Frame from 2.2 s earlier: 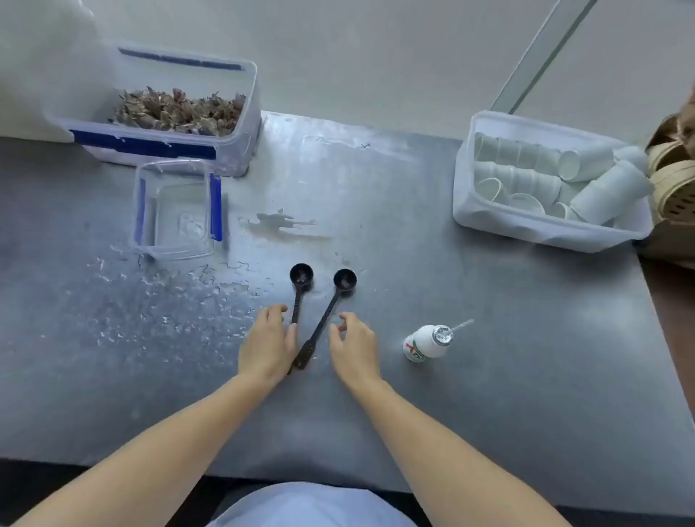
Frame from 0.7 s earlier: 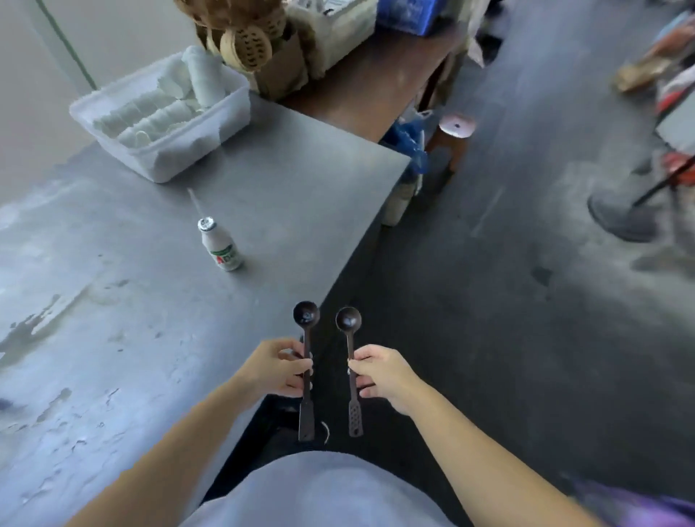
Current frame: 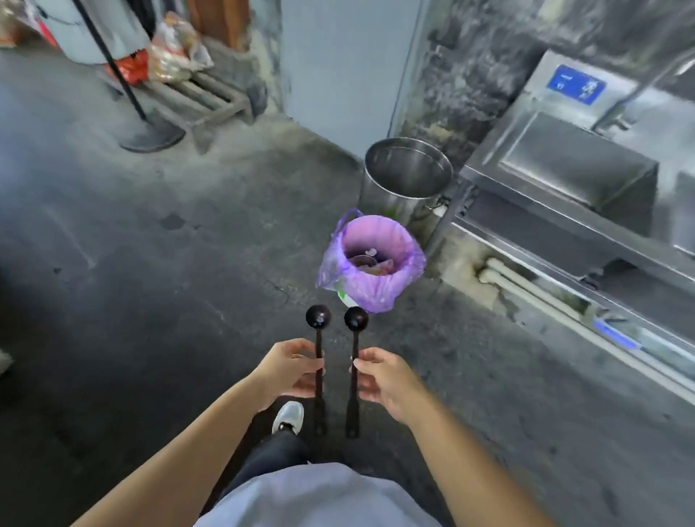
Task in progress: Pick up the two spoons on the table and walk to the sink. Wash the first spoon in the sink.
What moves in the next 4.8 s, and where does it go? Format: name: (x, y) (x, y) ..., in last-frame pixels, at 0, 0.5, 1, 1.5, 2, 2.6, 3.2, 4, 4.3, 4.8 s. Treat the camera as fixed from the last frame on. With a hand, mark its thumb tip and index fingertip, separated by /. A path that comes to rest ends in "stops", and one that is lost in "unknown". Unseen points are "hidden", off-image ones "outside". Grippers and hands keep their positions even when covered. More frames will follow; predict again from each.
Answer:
dark brown long-handled spoon: (319, 369) (357, 321) (403, 284) (536, 260) (590, 215) (630, 190) (631, 190) (608, 145) stops
dark brown long-handled spoon: (354, 372) (387, 325) (432, 285) (579, 258) (632, 212) (686, 174) (683, 181) (694, 145) stops
left hand: (323, 366)/(322, 361) (362, 319)/(362, 310) (411, 281)/(417, 268) (545, 251)/(546, 247) (603, 204)/(601, 208) (640, 181)/(636, 186) (639, 182)/(629, 185) (617, 131)/(618, 134) (613, 132)/(618, 131) (612, 135)/(620, 132)
right hand: (355, 364)/(356, 360) (388, 327)/(389, 321) (431, 296)/(430, 293) (563, 273)/(564, 270) (614, 231)/(612, 227) (667, 198)/(665, 194) (664, 203)/(665, 200) (637, 105)/(635, 116) (633, 119)/(634, 118) (638, 123)/(641, 116)

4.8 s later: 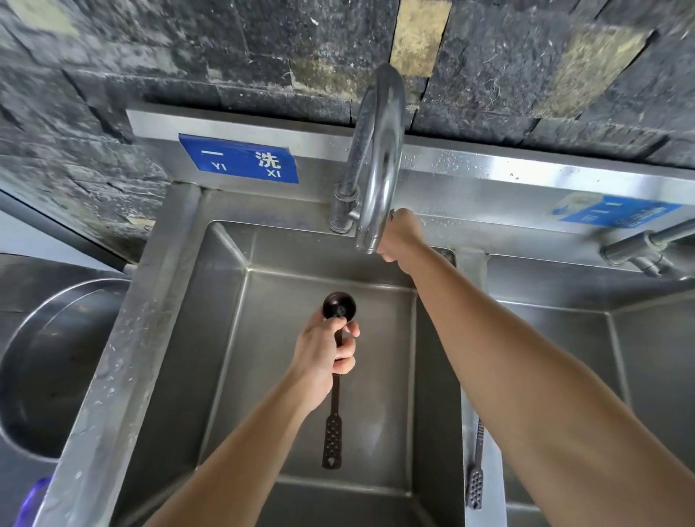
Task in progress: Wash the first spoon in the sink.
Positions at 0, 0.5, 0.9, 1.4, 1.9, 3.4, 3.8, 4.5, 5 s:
dark brown long-handled spoon: (336, 380) (343, 372) (385, 366) (387, 372) (378, 357) (409, 281) (391, 282) (329, 324) (297, 336)
left hand: (340, 325)/(350, 319) (339, 314)/(352, 312) (342, 305)/(343, 329) (360, 308)/(368, 319) (353, 293)/(371, 296) (348, 315)/(358, 345) (340, 325)/(357, 332) (268, 360)/(285, 365) (233, 383)/(251, 384)
right hand: (396, 228)/(391, 227) (358, 310)/(332, 349) (390, 363)/(402, 415) (385, 375)/(396, 434) (379, 359)/(391, 418) (364, 296)/(347, 310) (349, 296)/(342, 308) (344, 302)/(340, 298) (329, 315)/(329, 313)

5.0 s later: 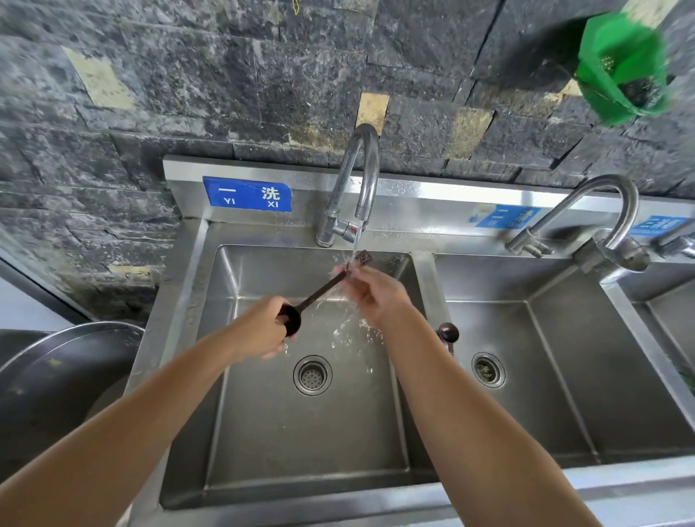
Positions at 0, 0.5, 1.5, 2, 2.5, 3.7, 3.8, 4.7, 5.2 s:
dark brown long-handled spoon: (324, 290) (310, 297) (360, 249) (403, 260) (386, 313) (382, 308) (381, 307) (364, 321) (354, 288)
left hand: (283, 324)/(296, 325) (279, 335)/(282, 342) (321, 282)/(330, 280) (347, 259)/(355, 266) (337, 256)/(349, 263) (336, 261)/(349, 260) (335, 254)/(349, 256) (341, 276)/(344, 288) (371, 268)/(373, 262)
right hand: (343, 274)/(340, 278) (343, 269)/(345, 270) (354, 256)/(361, 255) (384, 263)/(391, 264) (391, 321)/(388, 321) (357, 193)/(349, 209) (357, 205)/(350, 221) (353, 305)/(366, 340) (353, 290)/(348, 294)

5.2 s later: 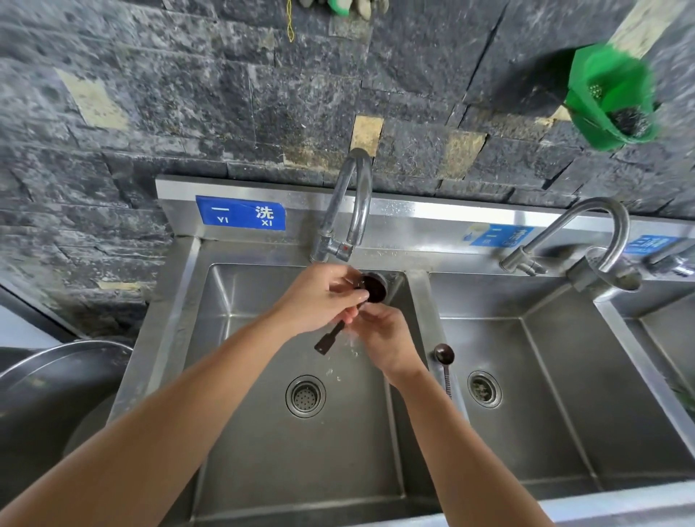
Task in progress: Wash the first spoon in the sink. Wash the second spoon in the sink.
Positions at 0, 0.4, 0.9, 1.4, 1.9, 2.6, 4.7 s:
dark brown long-handled spoon: (347, 315) (354, 310) (378, 348) (488, 376) (534, 407) (473, 392) (443, 361)
dark brown long-handled spoon: (447, 386) (447, 386) (447, 386) (455, 391) (459, 395) (416, 406) (346, 357)
left hand: (364, 295)/(367, 288) (357, 270)/(360, 265) (373, 304)/(375, 299) (467, 346)/(469, 345) (457, 380)/(439, 380) (413, 399)/(412, 397) (347, 354)/(337, 326)
right hand: (346, 316)/(341, 320) (343, 309)/(340, 305) (365, 383)/(363, 394) (456, 400)/(453, 401) (500, 429)/(499, 434) (449, 413)/(449, 406) (354, 247)/(352, 247)

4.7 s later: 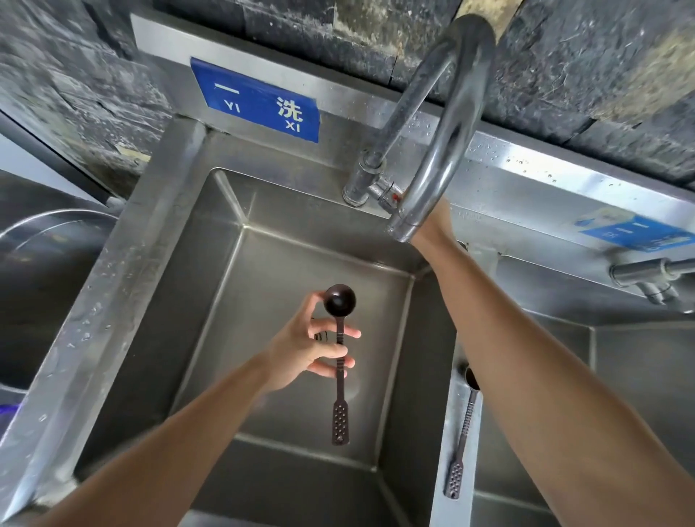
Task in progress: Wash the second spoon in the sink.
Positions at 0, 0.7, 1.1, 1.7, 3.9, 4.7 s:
dark brown long-handled spoon: (340, 363) (345, 380) (341, 390) (356, 359) (408, 346) (403, 349)
left hand: (346, 352)/(344, 311) (347, 364)/(340, 314) (341, 372)/(334, 322) (342, 296)/(337, 287) (362, 302)/(375, 292) (347, 306)/(361, 294)
right hand: (406, 198)/(402, 201) (414, 209)/(397, 211) (398, 189)/(391, 189) (343, 281)/(311, 313) (402, 195)/(397, 199) (404, 202)/(397, 206)

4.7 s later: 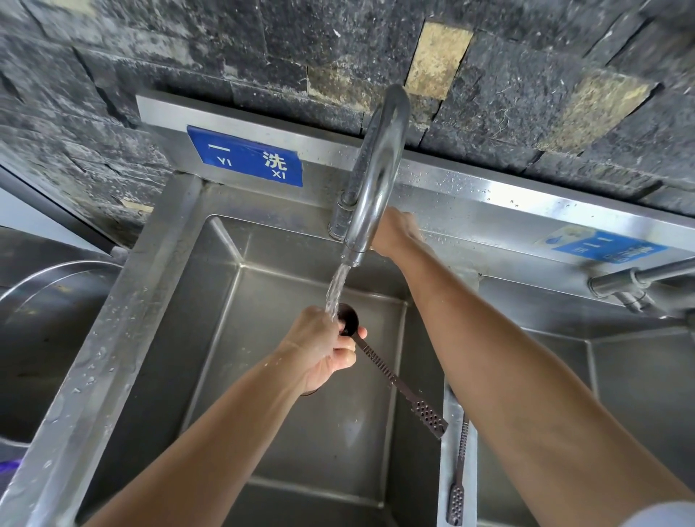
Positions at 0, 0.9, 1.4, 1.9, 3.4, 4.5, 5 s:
dark brown long-handled spoon: (389, 372) (348, 403) (341, 339) (379, 299) (303, 345) (400, 334) (372, 377)
left hand: (334, 335)/(346, 322) (333, 314)/(343, 340) (325, 324)/(334, 332) (326, 355)/(348, 335) (226, 373)/(226, 362) (329, 351)/(353, 334) (349, 312)/(363, 313)
right hand: (383, 234)/(377, 238) (333, 334)/(319, 378) (338, 337)/(340, 388) (344, 333)/(322, 348) (336, 330)/(334, 327) (367, 324)/(371, 316) (357, 355)/(348, 345)

